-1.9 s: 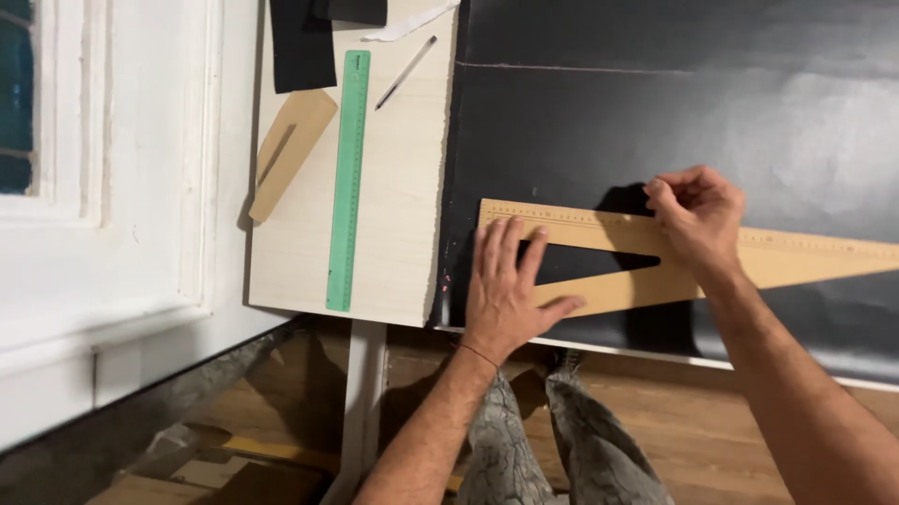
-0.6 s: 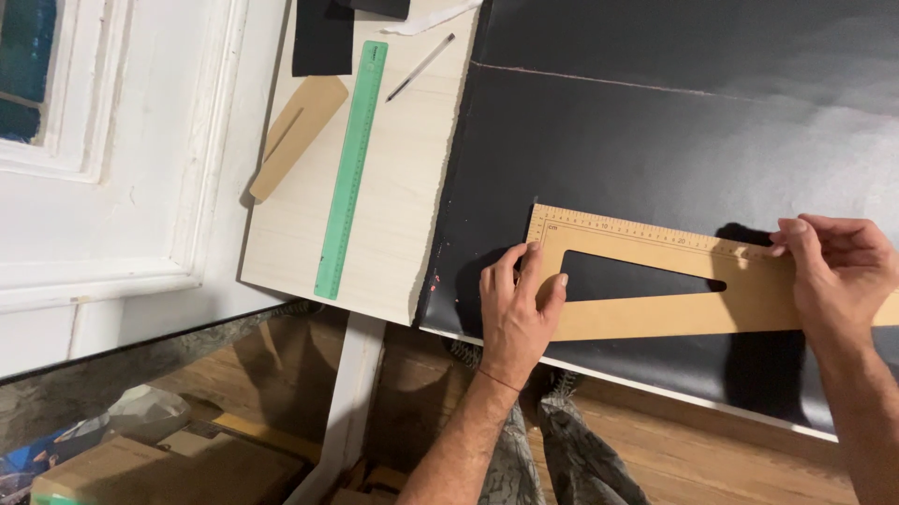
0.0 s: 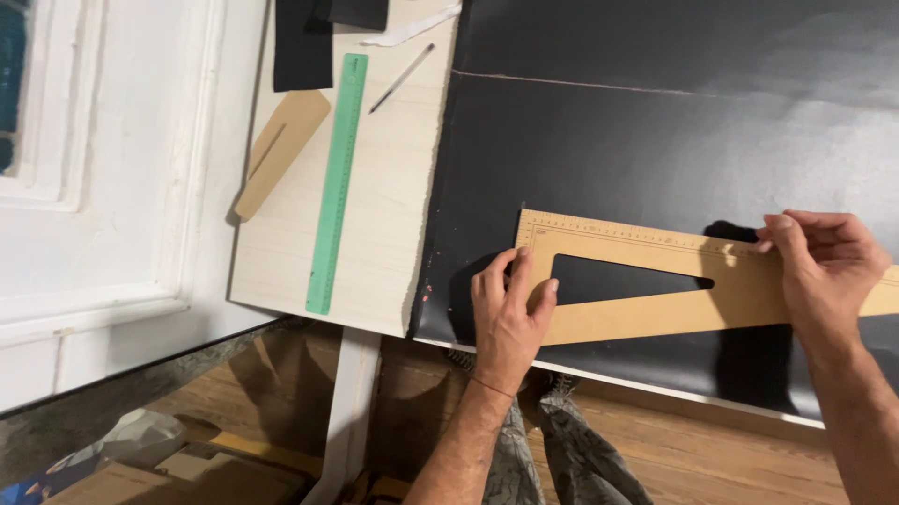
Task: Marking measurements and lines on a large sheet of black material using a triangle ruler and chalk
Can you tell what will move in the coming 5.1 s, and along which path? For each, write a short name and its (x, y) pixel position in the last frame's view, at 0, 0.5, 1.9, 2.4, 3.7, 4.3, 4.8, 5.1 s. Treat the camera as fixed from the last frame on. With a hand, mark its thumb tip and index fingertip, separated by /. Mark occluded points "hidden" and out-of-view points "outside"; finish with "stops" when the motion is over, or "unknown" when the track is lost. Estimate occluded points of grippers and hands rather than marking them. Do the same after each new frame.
tan triangle ruler: (726, 285) (740, 283) (733, 283) (840, 321) (859, 307) (859, 309) (866, 313) outside
small piece of red chalk: (768, 220) (684, 199) hidden (796, 230) (710, 221) (705, 225) (803, 245) outside
left hand: (550, 280)/(530, 251) (560, 277)/(535, 247) (560, 274)/(535, 245) (654, 304)/(627, 269) (657, 300)/(631, 269) (655, 299)/(629, 270) (682, 314)/(650, 282) (761, 329)/(725, 286)
right hand: (776, 211)/(784, 221) (687, 202)/(691, 196) (625, 195)/(626, 190) (803, 224)/(808, 229) (710, 228)/(711, 222) (709, 235)/(712, 227) (810, 243)/(817, 238) outside

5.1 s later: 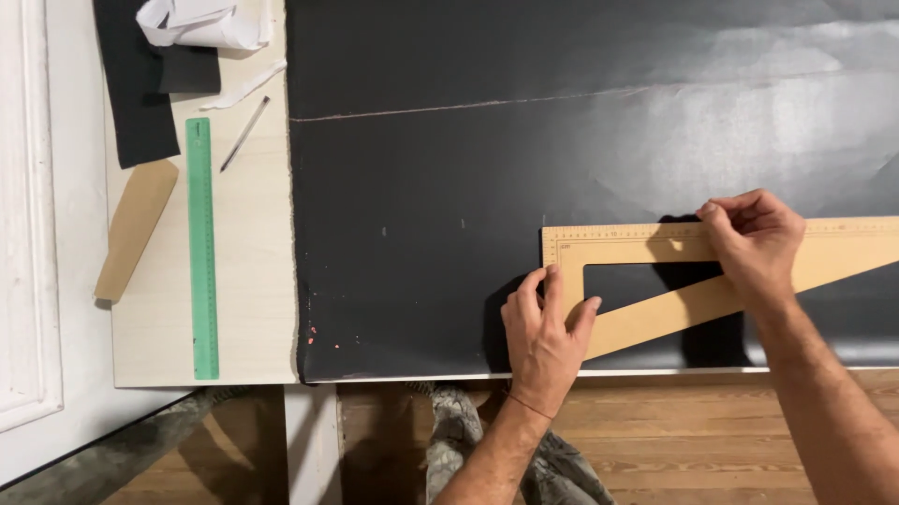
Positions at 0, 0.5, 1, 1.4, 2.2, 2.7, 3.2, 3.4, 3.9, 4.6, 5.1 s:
tan triangle ruler: (737, 264) (743, 257) (760, 256) (758, 255) (763, 256) (795, 266) (865, 260) (865, 260) (861, 262) outside outside
small piece of red chalk: (704, 209) (703, 204) (635, 209) (635, 209) (633, 204) (760, 222) (819, 218) (822, 220) (815, 220) (725, 204) (711, 202)
left hand: (596, 299)/(555, 267) (599, 291)/(561, 265) (600, 285)/(572, 248) (597, 286)/(572, 244) (600, 288)/(573, 245) (626, 313)/(586, 272) (676, 304)/(656, 264) (673, 304)/(656, 263) (672, 304)/(657, 262) (711, 307)/(676, 250) (707, 308)/(676, 249)
right hand: (706, 203)/(711, 208) (705, 198)/(713, 204) (639, 214)/(638, 208) (638, 218)/(637, 208) (634, 207)/(637, 204) (767, 222)/(774, 218) (827, 212)/(830, 220) (830, 215)/(833, 221) (820, 217)/(824, 222) (730, 207)/(727, 203) (715, 212)/(715, 203)

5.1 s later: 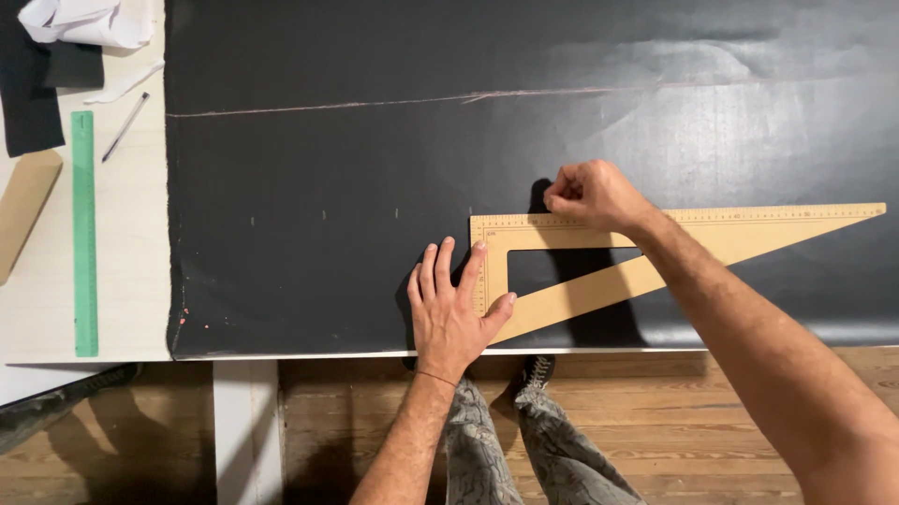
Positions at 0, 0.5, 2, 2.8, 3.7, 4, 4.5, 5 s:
tan triangle ruler: (655, 251) (660, 253) (751, 250) (758, 251) (801, 258) (829, 254) (845, 249) (857, 251)
small piece of red chalk: (548, 203) (580, 180) (702, 198) (624, 194) (763, 207) (792, 204) (793, 200) (714, 201)
left hand: (512, 295)/(482, 243) (515, 296)/(485, 245) (577, 284)/(573, 242) (577, 282)/(576, 241) (638, 293)/(633, 251) (667, 285)/(657, 242) (682, 290)/(663, 240) (686, 289)/(666, 239)
right hand: (550, 212)/(553, 204) (580, 180)/(583, 176) (703, 197)/(711, 198) (624, 201)/(626, 195) (765, 203)/(772, 201) (797, 199)/(801, 204) (799, 195)/(803, 198) (717, 206)/(712, 200)

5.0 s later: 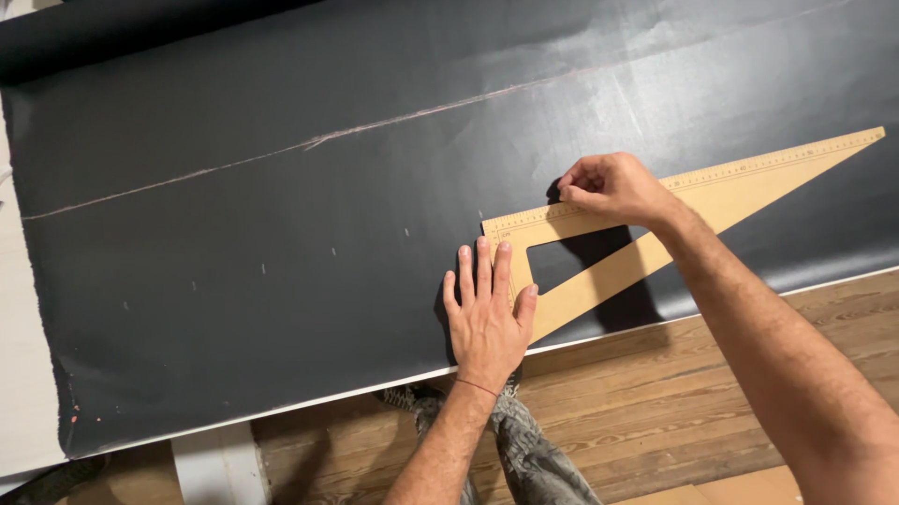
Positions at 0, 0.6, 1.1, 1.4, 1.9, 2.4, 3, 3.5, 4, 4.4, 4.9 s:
tan triangle ruler: (669, 222) (671, 221) (678, 215) (701, 218) (760, 195) (768, 193) (773, 191) (773, 191) (788, 184) stops
small piece of red chalk: (563, 192) (558, 193) (591, 165) (682, 189) (735, 176) (743, 171) (748, 168) (743, 170) (652, 164) (641, 169) (631, 169)
left hand: (536, 287)/(507, 243) (537, 286)/(508, 242) (539, 287)/(508, 244) (572, 287)/(535, 242) (638, 269)/(587, 222) (662, 279)/(588, 218) (670, 278)/(593, 216) (629, 258)/(588, 217) stops
right hand: (566, 197)/(563, 191) (561, 201)/(559, 194) (587, 166)/(587, 154) (686, 189)/(688, 181) (744, 171)/(744, 169) (751, 166)/(752, 165) (758, 163)/(759, 161) (750, 165)/(751, 162) (658, 167)/(651, 164) (649, 178)/(644, 173) (636, 178)/(633, 172)

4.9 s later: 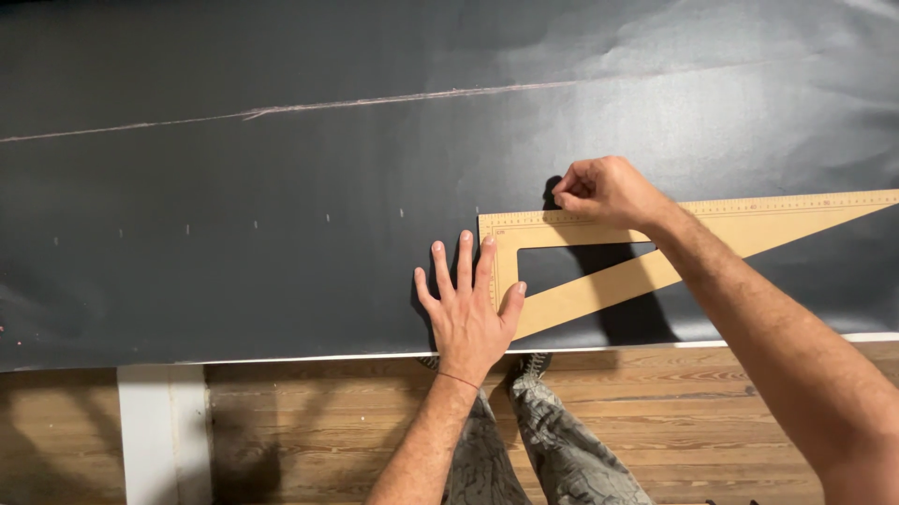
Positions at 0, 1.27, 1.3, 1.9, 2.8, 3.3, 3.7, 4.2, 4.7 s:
tan triangle ruler: (670, 245) (763, 239) (762, 239) (755, 241) (769, 236) (770, 233) (773, 234) (784, 243) (875, 240)
small piece of red chalk: (558, 196) (767, 191) (766, 191) (757, 199) (642, 192) (635, 188) (636, 190) (800, 201) (844, 147)
left hand: (524, 285)/(492, 237) (617, 286)/(576, 239) (618, 285)/(576, 238) (605, 283)/(569, 239) (605, 282)/(577, 236) (604, 280)/(576, 233) (607, 281)/(577, 235) (616, 285)/(584, 240) (696, 283)/(669, 237)
right hand: (559, 206)/(560, 199) (772, 190)/(775, 190) (773, 190)/(775, 191) (761, 195)/(765, 197) (644, 198)/(641, 198) (640, 190)/(636, 198) (642, 193)/(647, 205) (803, 210)/(803, 200) outside

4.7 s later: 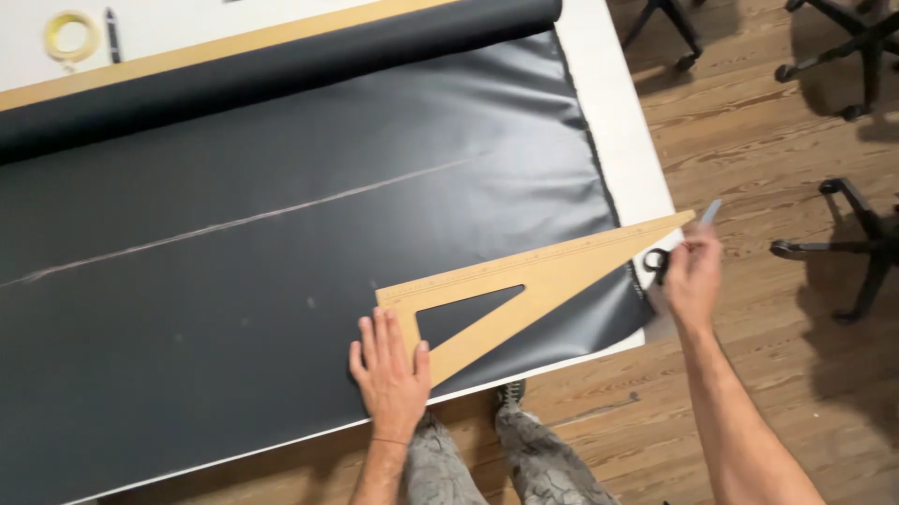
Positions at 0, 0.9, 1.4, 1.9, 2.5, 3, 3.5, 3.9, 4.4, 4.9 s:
tan triangle ruler: (538, 285) (529, 280) (524, 279) (525, 276) (525, 275) (525, 276) (529, 274) (587, 261) (593, 256) (599, 255)
small piece of red chalk: (520, 213) (570, 139) (537, 136) (472, 217) (444, 253) (447, 255) (455, 234) (568, 216) (571, 214) (505, 238)
black-handled scissors: (684, 244) (575, 133) (528, 128) (537, 130) stops
left hand: (423, 343)/(390, 312) (420, 339)/(389, 312) (420, 338)/(390, 311) (423, 332)/(390, 308) (424, 329)/(394, 304) (424, 330)/(394, 305) (426, 329)/(395, 306) (485, 315)/(454, 291) (491, 308)/(461, 287) (492, 306)/(465, 286)
right hand: (684, 245)/(686, 241) (574, 138)/(576, 134) (542, 137)/(543, 135) (471, 222)/(466, 215) (447, 257)/(447, 255) (451, 261)/(452, 258) (455, 236)/(455, 232) (569, 216)/(571, 216) (572, 212)/(573, 211) (510, 241)/(506, 239)

